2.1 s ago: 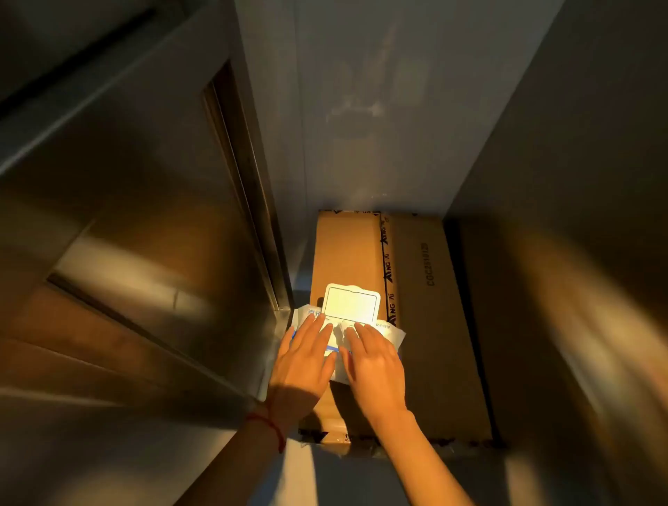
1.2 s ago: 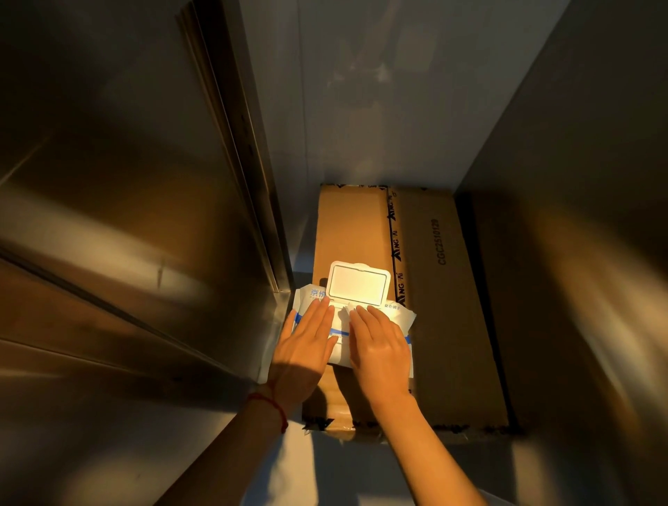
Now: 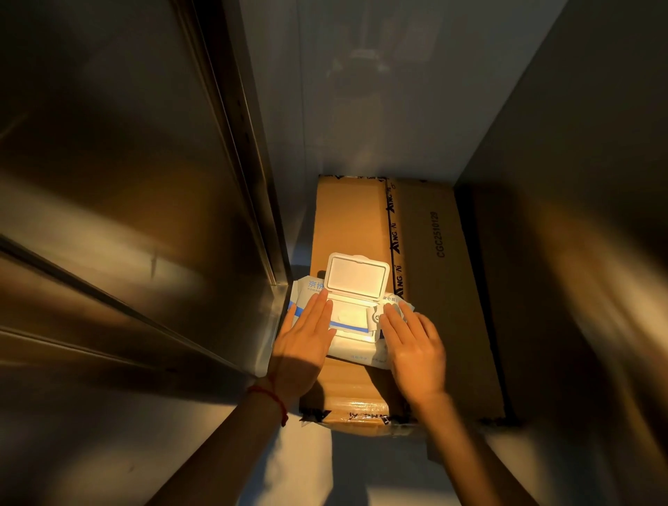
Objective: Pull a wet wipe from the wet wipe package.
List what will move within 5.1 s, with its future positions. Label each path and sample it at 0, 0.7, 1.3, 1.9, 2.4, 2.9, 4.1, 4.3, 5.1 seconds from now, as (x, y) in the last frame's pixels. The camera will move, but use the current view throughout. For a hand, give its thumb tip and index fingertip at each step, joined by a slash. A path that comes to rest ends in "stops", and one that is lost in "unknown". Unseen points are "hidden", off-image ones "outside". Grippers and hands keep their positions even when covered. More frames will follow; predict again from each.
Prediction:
left hand: (325, 350)/(322, 312) (326, 351)/(323, 313) (321, 364)/(320, 324) unknown
right hand: (384, 357)/(388, 324) (388, 359)/(393, 316) (364, 349)/(373, 305) unknown

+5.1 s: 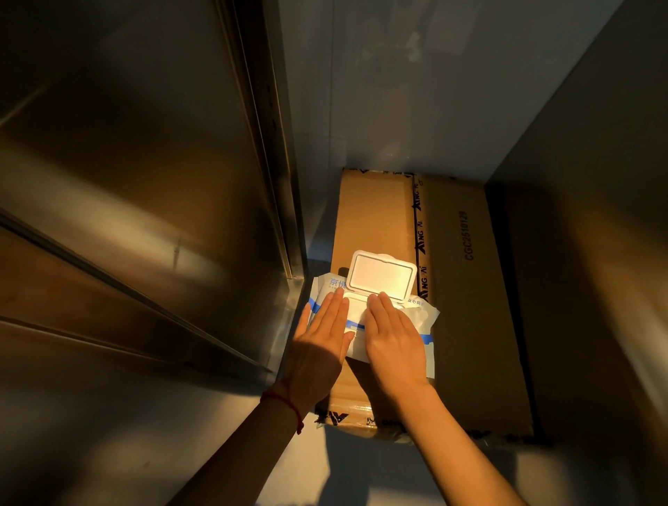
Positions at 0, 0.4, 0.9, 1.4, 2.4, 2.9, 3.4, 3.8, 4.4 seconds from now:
left hand: (346, 343)/(340, 311) (349, 346)/(342, 308) (347, 350)/(340, 308) (348, 360)/(341, 316) (357, 329)/(347, 286) (351, 324)/(346, 285) (355, 329)/(345, 286) (356, 329)/(345, 286) (350, 328)/(343, 285)
right hand: (367, 377)/(374, 327) (374, 376)/(375, 326) (371, 371)/(371, 329) (372, 374)/(374, 328) (373, 383)/(375, 341) (363, 376)/(363, 336) (363, 381)/(365, 345) stops

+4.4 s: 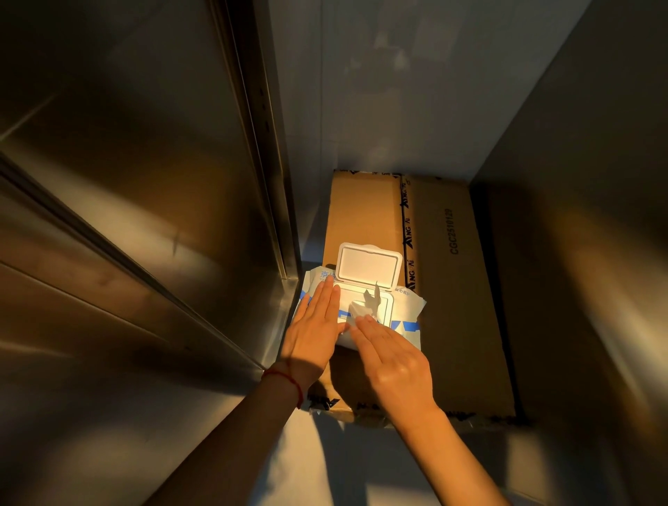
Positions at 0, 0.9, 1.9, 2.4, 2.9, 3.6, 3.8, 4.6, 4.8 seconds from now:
white wet wipe: (357, 313) (355, 323) (359, 333) (363, 337) (366, 329) (367, 328) (374, 335) (417, 363) (438, 379)
left hand: (341, 318)/(333, 277) (340, 318)/(330, 275) (331, 322)/(330, 278) (336, 319)/(328, 276) (346, 315)/(330, 276) (352, 311)/(341, 265) (348, 310)/(345, 266) (404, 363)/(403, 292) (443, 366)/(441, 278)
right hand: (355, 366)/(353, 331) (356, 370)/(358, 342) (370, 362)/(370, 339) (384, 353)/(376, 334) (384, 339)/(381, 315) (391, 336)/(390, 315) (398, 338)/(396, 318) (419, 388)/(442, 344) (425, 408)/(453, 361)

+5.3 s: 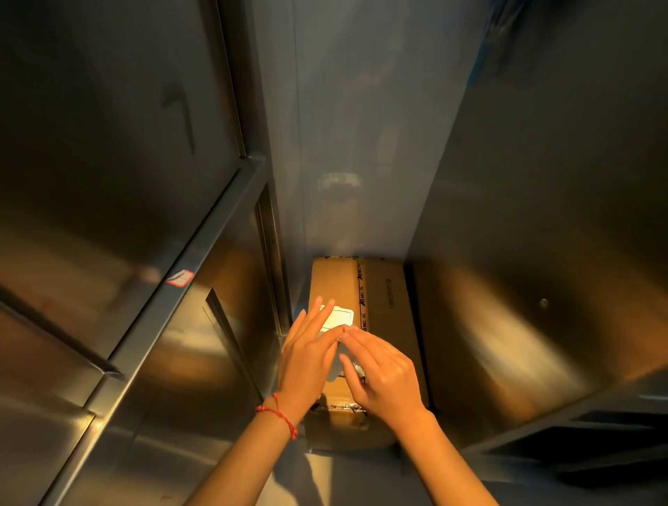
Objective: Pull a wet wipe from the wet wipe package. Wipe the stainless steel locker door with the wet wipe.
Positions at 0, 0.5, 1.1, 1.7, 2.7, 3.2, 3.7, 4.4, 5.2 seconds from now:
white wet wipe: (343, 353) (347, 359) (346, 405) (367, 503) outside outside outside outside outside
left hand: (339, 345)/(345, 325) (338, 390)/(341, 349) (346, 416)/(340, 387) outside/(358, 485) outside outside outside outside outside
right hand: (339, 355)/(341, 336) (341, 369)/(344, 348) (347, 418)/(346, 388) (377, 488)/(364, 474) outside outside outside outside outside

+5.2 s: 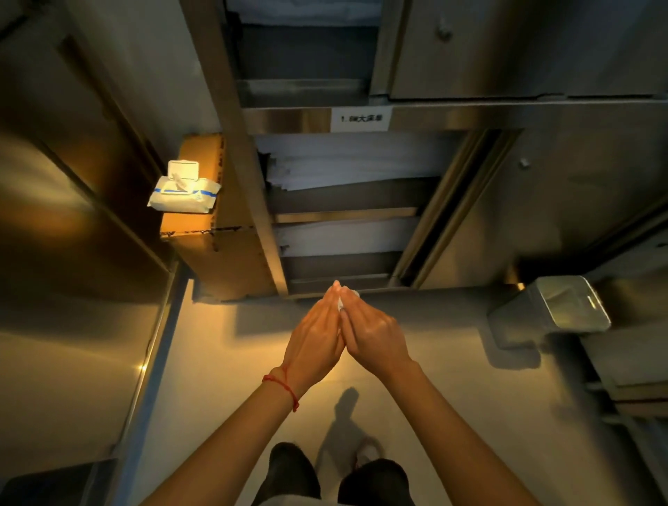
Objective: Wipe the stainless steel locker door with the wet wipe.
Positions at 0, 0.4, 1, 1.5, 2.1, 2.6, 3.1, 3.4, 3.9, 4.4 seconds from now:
white wet wipe: (343, 300) (425, 304) (492, 323) (537, 295) (568, 281) (641, 305) outside outside outside outside
left hand: (349, 321)/(348, 286) (423, 339)/(421, 296) (476, 335)/(487, 307) (517, 310)/(534, 291) (553, 284)/(565, 270) (652, 309)/(650, 295) outside outside outside outside
right hand: (337, 311)/(341, 293) (414, 331)/(419, 304) (493, 348)/(493, 324) (526, 314)/(529, 296) (558, 300)/(566, 283) (618, 338)/(637, 313) outside outside outside outside

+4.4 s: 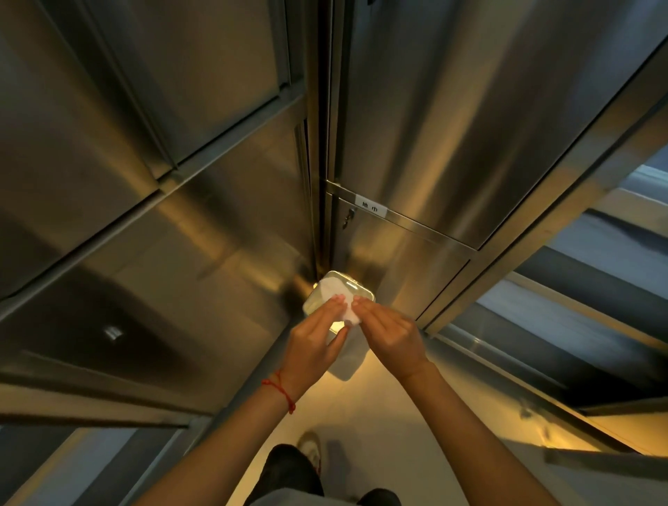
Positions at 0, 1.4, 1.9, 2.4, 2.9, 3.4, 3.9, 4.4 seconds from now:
white wet wipe: (336, 296) (375, 272) (381, 262) (376, 269) (362, 263) (357, 232) (381, 173) (418, 103)
left hand: (354, 325)/(342, 301) (374, 275)/(375, 265) (383, 272)/(378, 256) (367, 272)/(375, 262) (354, 265)/(357, 257) (347, 241)/(349, 213) (368, 185)/(371, 150) (403, 109)/(402, 82)
right hand: (352, 331)/(355, 304) (381, 279)/(385, 262) (384, 276)/(387, 258) (371, 283)/(382, 250) (366, 262)/(368, 255) (360, 246)/(364, 225) (385, 185)/(389, 163) (419, 117)/(424, 93)

